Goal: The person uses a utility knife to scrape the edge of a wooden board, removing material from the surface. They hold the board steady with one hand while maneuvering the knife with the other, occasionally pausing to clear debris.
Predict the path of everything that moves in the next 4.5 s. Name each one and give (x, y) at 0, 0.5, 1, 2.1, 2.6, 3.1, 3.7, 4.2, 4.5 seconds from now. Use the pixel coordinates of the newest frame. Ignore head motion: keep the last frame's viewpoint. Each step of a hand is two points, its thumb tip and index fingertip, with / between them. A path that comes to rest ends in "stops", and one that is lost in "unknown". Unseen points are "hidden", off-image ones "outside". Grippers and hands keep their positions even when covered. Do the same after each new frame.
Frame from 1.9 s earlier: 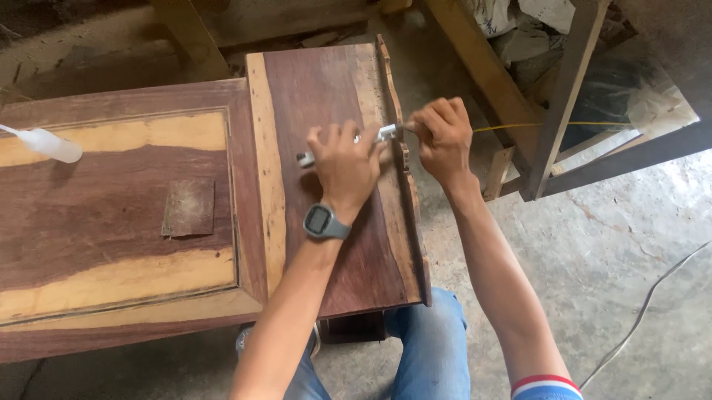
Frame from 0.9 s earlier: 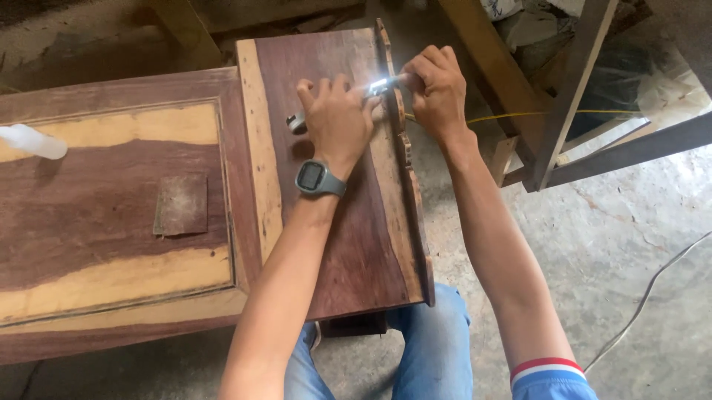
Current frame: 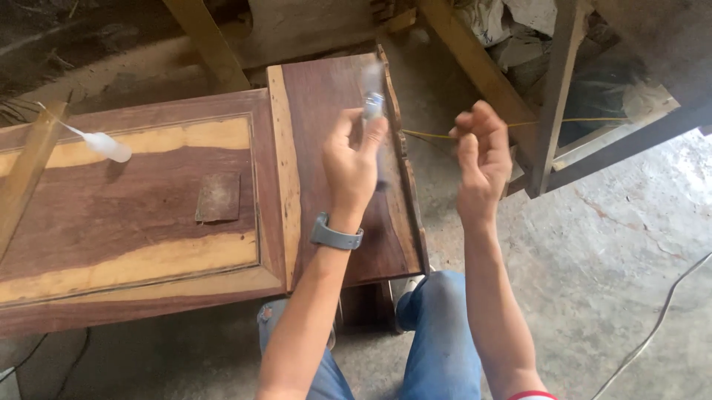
silver utility knife: (373, 117) (462, 212) (443, 86) (412, 56) (406, 48) (427, 35) stops
left hand: (380, 119)/(375, 118) (412, 168)/(401, 153) (378, 124)/(381, 119) (384, 125)/(393, 127) stops
right hand: (469, 135)/(474, 109) (474, 198)/(451, 211) (437, 71)/(444, 48) (390, 38)/(379, 32) (385, 40)/(383, 42) (390, 34)/(381, 42) (390, 45)/(382, 51) (392, 35)/(384, 41) (391, 41)/(380, 49)

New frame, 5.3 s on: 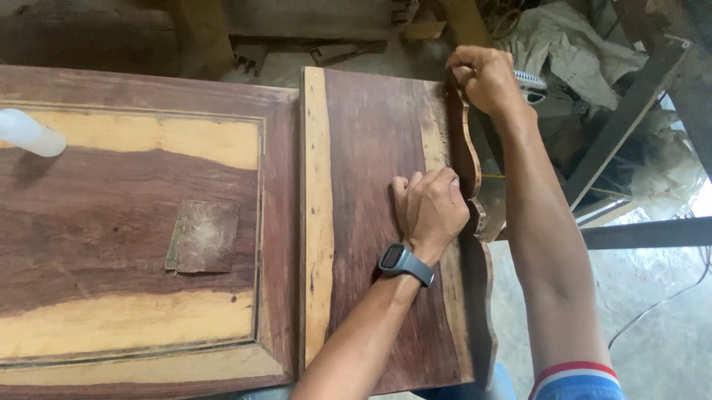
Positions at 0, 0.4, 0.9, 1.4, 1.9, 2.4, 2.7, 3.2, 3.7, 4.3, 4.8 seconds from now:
silver utility knife: (507, 80) (519, 99) (497, 90) (506, 110) (515, 70) (526, 81) (531, 65) (519, 74) (515, 75) (520, 97) (486, 82)
right hand: (460, 65)/(449, 66) (474, 95)/(462, 97) (461, 69)/(454, 74) (479, 95)/(465, 100) (464, 70)/(450, 75) (476, 88)/(458, 95) (477, 68)/(464, 83) (467, 78)/(455, 83) (470, 68)/(455, 70) (477, 92)/(462, 102) (461, 69)/(451, 71)

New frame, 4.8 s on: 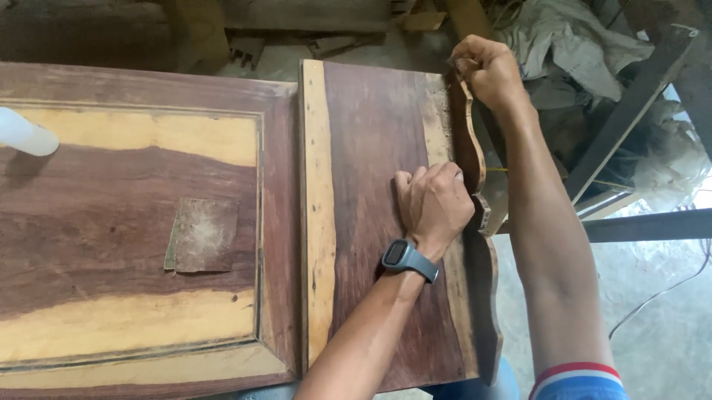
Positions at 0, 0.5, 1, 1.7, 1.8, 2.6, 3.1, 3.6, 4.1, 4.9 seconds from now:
silver utility knife: (489, 73) (506, 97) (516, 63) (529, 66) (524, 56) (537, 81) (508, 68) (525, 77) (506, 72) (523, 114)
right hand: (463, 60)/(453, 62) (476, 82)/(467, 88) (468, 58)/(452, 66) (484, 68)/(466, 70) (466, 56)/(457, 61) (482, 87)/(463, 103) (464, 56)/(451, 65) (471, 83)/(458, 88) (461, 58)/(450, 58) (478, 98)/(470, 100)

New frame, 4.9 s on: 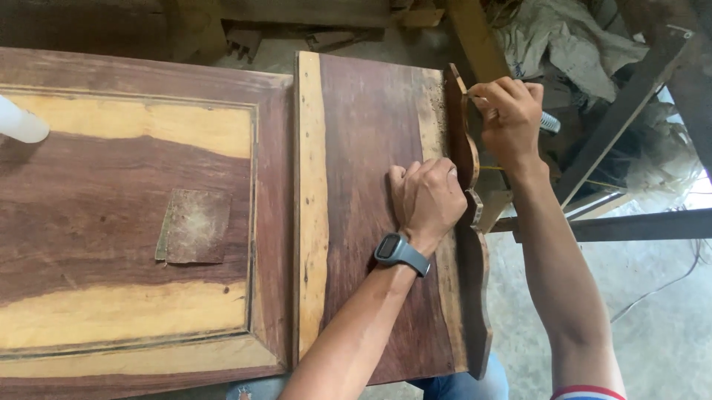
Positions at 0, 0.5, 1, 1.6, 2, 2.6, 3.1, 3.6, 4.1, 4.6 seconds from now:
silver utility knife: (521, 112) (517, 105) (515, 108) (519, 118) (510, 113) (515, 112) (511, 132) (523, 120) (539, 149) (537, 163)
left hand: (451, 172)/(454, 175) (446, 176)/(451, 182) (447, 175)/(451, 183) (450, 175)/(453, 178) (446, 176)/(450, 185) (446, 176)/(451, 183) (413, 148)/(423, 144) (409, 144)/(420, 140) (406, 143)/(417, 139) (404, 142)/(416, 137)
right hand: (476, 95)/(469, 98) (482, 89)/(462, 92) (487, 90)/(467, 96) (474, 107)/(460, 115) (486, 95)/(465, 99) (476, 93)/(464, 103) (484, 118)/(487, 135) (472, 117)/(464, 130) (493, 140)/(480, 145) (494, 160)/(468, 164)

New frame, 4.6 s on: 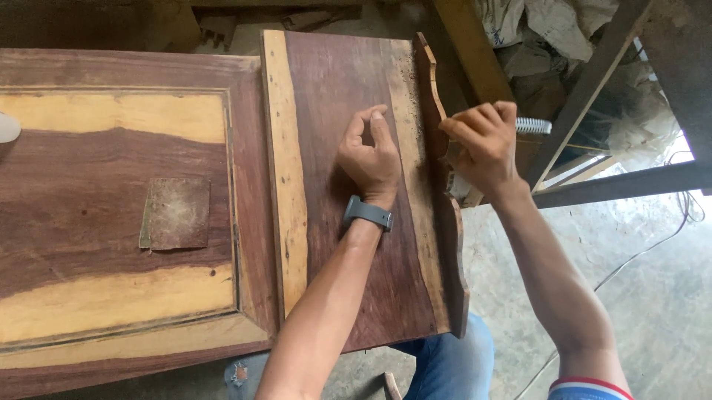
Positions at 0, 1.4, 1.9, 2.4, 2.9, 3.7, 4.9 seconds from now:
silver utility knife: (505, 126) (520, 183) (476, 231) (510, 244) (496, 180) (367, 82) (365, 86)
left hand: (373, 113)/(385, 108) (389, 117)/(400, 114) (483, 296)/(494, 287) (562, 239)/(528, 233) (512, 165)/(505, 160) (408, 80)/(408, 59) (406, 84)/(442, 69)
right hand: (465, 125)/(440, 132) (485, 165)/(469, 170) (522, 197)/(521, 188) (535, 200)/(543, 195) (557, 197)/(539, 166) (530, 189)/(528, 174) (537, 192)/(532, 178)

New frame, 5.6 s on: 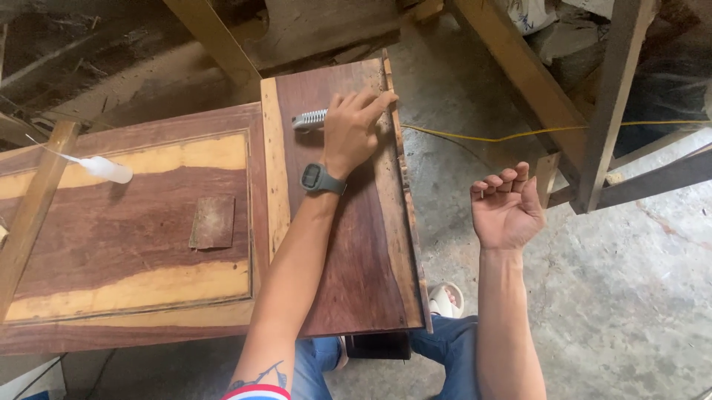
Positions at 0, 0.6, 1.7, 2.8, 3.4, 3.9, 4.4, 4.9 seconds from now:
silver utility knife: (334, 117) (330, 107) (333, 115) (338, 150) (282, 269) (313, 289) (294, 198) (297, 121)
left hand: (376, 112)/(398, 98) (370, 99)/(392, 80) (385, 102)/(398, 93) (380, 143)/(406, 125) (265, 229)/(248, 211) (314, 254)/(294, 237) (285, 294)/(266, 258) (273, 252)/(262, 220)
right hand: (534, 182)/(525, 167) (540, 181)/(532, 165) (529, 179)/(523, 169) (539, 180)/(529, 164) (506, 288)/(503, 274) (317, 345)/(331, 307) (306, 230)/(305, 200) (302, 146)/(304, 120)

